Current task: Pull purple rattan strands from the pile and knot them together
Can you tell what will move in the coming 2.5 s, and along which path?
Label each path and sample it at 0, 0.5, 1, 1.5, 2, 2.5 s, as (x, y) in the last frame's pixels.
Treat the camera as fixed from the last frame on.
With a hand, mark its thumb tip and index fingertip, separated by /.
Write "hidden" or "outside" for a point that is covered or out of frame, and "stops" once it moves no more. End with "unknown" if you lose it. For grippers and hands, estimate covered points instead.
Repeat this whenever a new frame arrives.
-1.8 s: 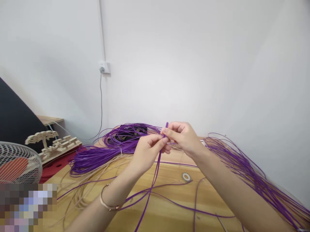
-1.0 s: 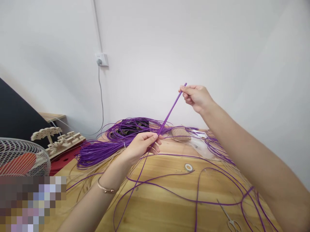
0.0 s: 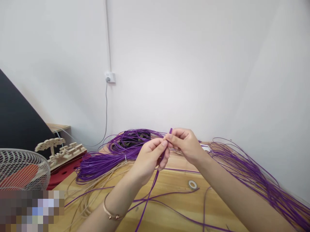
bunch of purple rattan strands: (157, 173) (151, 185) (151, 189) (149, 190) (150, 170) (152, 160)
left hand: (170, 139)/(171, 147) (170, 151)/(171, 159) (172, 156)/(173, 164) (172, 155)/(162, 171) (170, 151)/(168, 156) (155, 163)/(154, 168)
right hand: (164, 137)/(170, 145) (166, 149)/(167, 151) (173, 151)/(169, 152) (172, 156)/(175, 161) (176, 139)/(181, 143) (188, 112)/(194, 123)

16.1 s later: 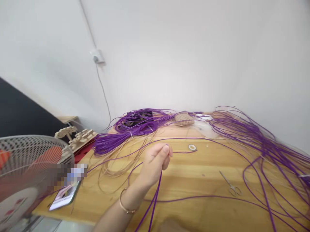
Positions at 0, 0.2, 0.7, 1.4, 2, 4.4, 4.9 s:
bunch of purple rattan strands: (158, 188) (163, 178) (171, 188) (166, 203) (165, 206) (173, 205) (155, 176)
long purple rattan strand: (184, 198) (184, 198) (184, 198) (184, 198) (184, 198) (116, 122) (173, 148)
left hand: (169, 145)/(170, 157) (174, 146)/(174, 157) (179, 152)/(177, 162) (187, 164)/(184, 170) (186, 163)/(184, 170) (183, 160)/(186, 165) (157, 132)/(163, 133)

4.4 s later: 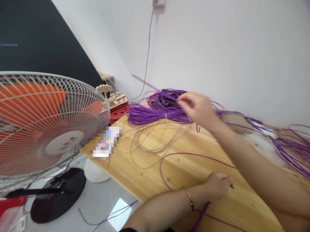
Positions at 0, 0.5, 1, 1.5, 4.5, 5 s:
bunch of purple rattan strands: (202, 214) (221, 198) (228, 202) (249, 215) hidden hidden
long purple rattan strand: (178, 101) (238, 167) (238, 167) (260, 176) hidden outside
left hand: (233, 176)/(235, 185) (243, 140)/(236, 140) (250, 147)/(240, 156) (277, 164)/(263, 179) unknown
right hand: (180, 101)/(178, 103) (246, 171)/(237, 172) (277, 174)/(258, 159) (287, 160)/(275, 149) unknown

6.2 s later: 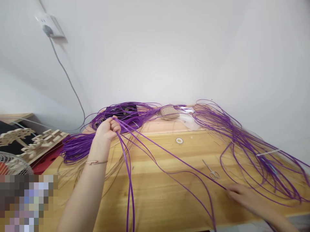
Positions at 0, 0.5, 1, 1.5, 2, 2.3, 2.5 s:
bunch of purple rattan strands: (130, 177) (136, 182) (129, 186) (129, 189) (146, 196) (142, 199) (141, 200)
long purple rattan strand: (174, 157) (172, 158) (154, 179) (149, 186) (172, 174) stops
left hand: (116, 118)/(112, 118) (130, 126)/(126, 126) (128, 132)/(126, 137) (127, 136)/(128, 144) (164, 142)/(168, 150) (165, 143)/(163, 155) (166, 145)/(162, 157)

